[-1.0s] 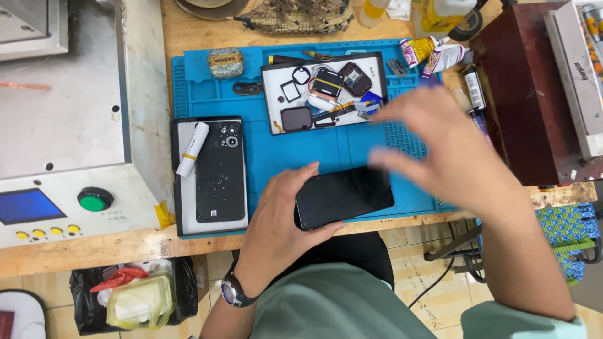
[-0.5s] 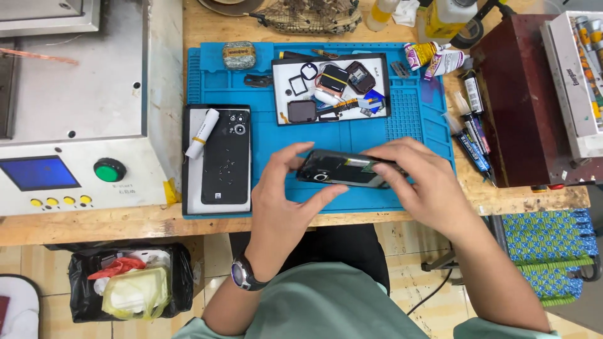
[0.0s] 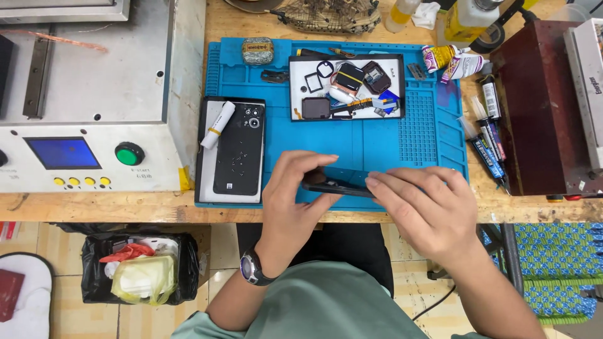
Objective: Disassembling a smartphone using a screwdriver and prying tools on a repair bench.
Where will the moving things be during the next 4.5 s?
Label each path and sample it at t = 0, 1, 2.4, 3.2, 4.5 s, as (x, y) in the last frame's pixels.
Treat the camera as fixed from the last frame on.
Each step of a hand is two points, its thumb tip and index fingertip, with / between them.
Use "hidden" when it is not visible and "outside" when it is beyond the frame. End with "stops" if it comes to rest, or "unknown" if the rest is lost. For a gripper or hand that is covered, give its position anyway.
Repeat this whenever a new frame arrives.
black smartphone: (347, 184) (360, 252) (463, 267) (416, 248) (412, 232)
small squeeze bottle of yellow liquid: (400, 13) (400, 13) hidden (348, 254) (340, 243)
left hand: (346, 184)/(335, 158) (351, 253)/(358, 215) (482, 17)/outside (383, 252)/(393, 239) (371, 231)/(384, 222)
right hand: (376, 192)/(367, 183) (366, 241)/(332, 236) (472, 256)/(450, 247) (423, 242)/(399, 223) (408, 235)/(401, 202)

